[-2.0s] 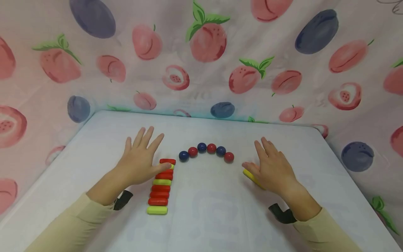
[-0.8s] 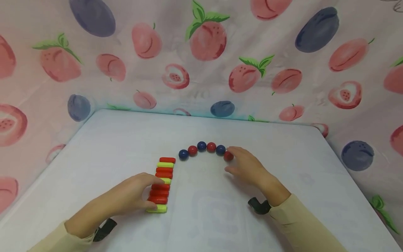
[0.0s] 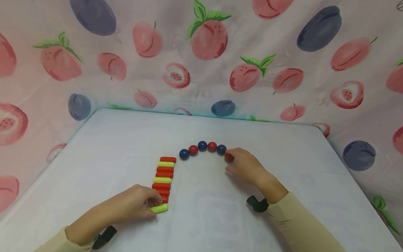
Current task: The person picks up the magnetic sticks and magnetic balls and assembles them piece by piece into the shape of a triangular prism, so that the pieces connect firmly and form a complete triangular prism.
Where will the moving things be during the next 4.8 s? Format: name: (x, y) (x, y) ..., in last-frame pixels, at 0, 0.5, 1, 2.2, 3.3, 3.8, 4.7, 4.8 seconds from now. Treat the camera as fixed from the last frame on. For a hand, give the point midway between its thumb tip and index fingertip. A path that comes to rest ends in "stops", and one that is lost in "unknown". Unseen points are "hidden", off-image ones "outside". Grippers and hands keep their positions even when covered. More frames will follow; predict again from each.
short yellow-green magnetic stick: (159, 209) (164, 215) (174, 214) (189, 179) (199, 169) (202, 167) (207, 169) (208, 169)
red magnetic ball: (229, 157) (230, 159) (230, 158) (229, 165) (215, 168) (215, 168) (217, 171) (218, 170)
left hand: (161, 213) (168, 219) (179, 216) (193, 179) (203, 169) (203, 166) stops
right hand: (228, 160) (229, 160) (229, 160) (227, 165) (213, 169) (212, 169) (210, 173) (209, 172)

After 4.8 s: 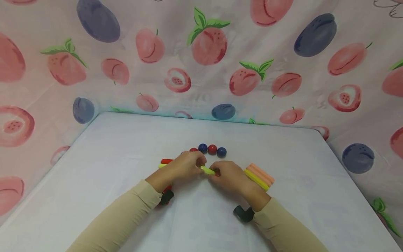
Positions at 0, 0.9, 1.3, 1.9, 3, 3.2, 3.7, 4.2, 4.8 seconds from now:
short yellow-green magnetic stick: (208, 171) (215, 171) (216, 171) (216, 171) (216, 173) (216, 173) (219, 174) stops
red magnetic ball: (218, 172) hidden hidden hidden hidden hidden hidden hidden (233, 190)
blue magnetic ball: (184, 155) (185, 156) (185, 159) (187, 159) (204, 168) (204, 169) (209, 170) (215, 168) (215, 167)
left hand: (205, 167) (188, 154) (188, 159) (192, 161) (206, 169) (207, 169) (195, 164) (178, 167) (172, 165)
right hand: (209, 174) (216, 172) (216, 172) (217, 172) (215, 174) (214, 174) (217, 174) (220, 174) (218, 170)

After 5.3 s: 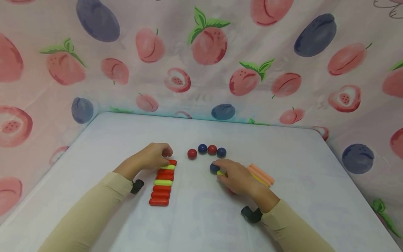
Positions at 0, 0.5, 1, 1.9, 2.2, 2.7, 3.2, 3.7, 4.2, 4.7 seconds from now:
short yellow-green magnetic stick: (221, 174) (221, 174) (221, 174) (226, 183) (227, 187) (225, 188) stops
red magnetic ball: (233, 191) (233, 191) (234, 192) (237, 192) (235, 197) (232, 201) (231, 201) (230, 203) (223, 205) (221, 204)
blue magnetic ball: (215, 168) (215, 168) (215, 168) (218, 170) (219, 172) (219, 174) (219, 174) (220, 174) (222, 175) (224, 173)
short red magnetic stick: (171, 162) (171, 161) (172, 160) (193, 164) (199, 168) (204, 171) (208, 173) (208, 173) (209, 174) (211, 171)
left hand: (173, 160) (173, 159) (173, 160) (195, 164) (200, 167) (206, 170) (209, 172) (206, 171) (208, 171) (206, 165)

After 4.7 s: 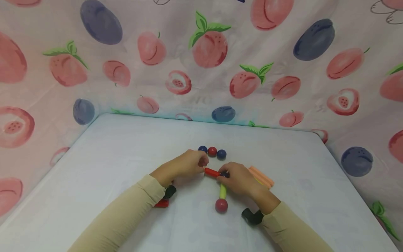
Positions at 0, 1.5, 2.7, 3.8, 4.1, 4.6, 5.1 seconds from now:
red magnetic ball: (221, 206) (220, 205) (220, 205) (215, 200) stops
red magnetic ball: hidden (192, 155) (197, 164) (201, 172) stops
left hand: (207, 167) (196, 154) (200, 165) (204, 174) (204, 172) (195, 164) (177, 164)

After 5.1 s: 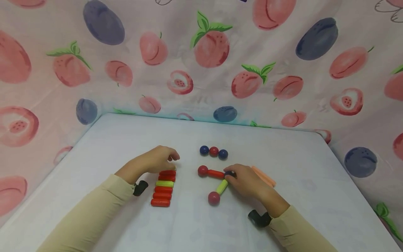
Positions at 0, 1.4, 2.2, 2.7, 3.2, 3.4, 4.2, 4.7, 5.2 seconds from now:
red magnetic ball: (214, 199) (214, 198) (214, 198) (214, 198) (214, 198) (213, 197) (210, 193) stops
short yellow-green magnetic stick: hidden (174, 165) (177, 164) (181, 163) (185, 164) (186, 166) (195, 175) (198, 178) (199, 178)
left hand: (179, 164) (176, 163) (179, 164) (184, 162) (187, 164) (189, 166) (197, 175) (200, 178) (201, 178)

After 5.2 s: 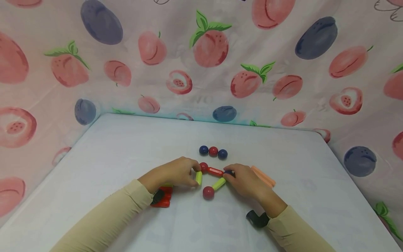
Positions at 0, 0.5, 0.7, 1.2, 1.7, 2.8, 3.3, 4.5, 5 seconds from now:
red magnetic ball: (208, 193) (208, 193) (209, 193) (208, 193) (209, 193) (212, 195) (211, 195) (222, 196) (223, 193)
blue magnetic ball: (229, 174) (229, 174) (229, 174) (229, 174) (229, 174) (229, 174) (229, 174) (215, 169) (212, 167)
short red magnetic stick: (215, 172) (215, 172) (215, 172) (215, 172) (216, 172) (215, 173) (215, 173) (205, 177) (204, 177)
red magnetic ball: (203, 168) (203, 167) (203, 167) (203, 167) (203, 168) (203, 168) (203, 169) (196, 186) (196, 187)
short yellow-green magnetic stick: (199, 178) (201, 180) (200, 180) (200, 180) (201, 181) (206, 181) (206, 181) (209, 191) (209, 189)
left hand: (200, 178) (200, 177) (200, 173) (206, 167) (205, 168) (205, 169) (205, 169) (199, 187) (198, 187)
right hand: (224, 173) (224, 173) (224, 173) (224, 173) (224, 173) (224, 172) (223, 172) (219, 187) (219, 189)

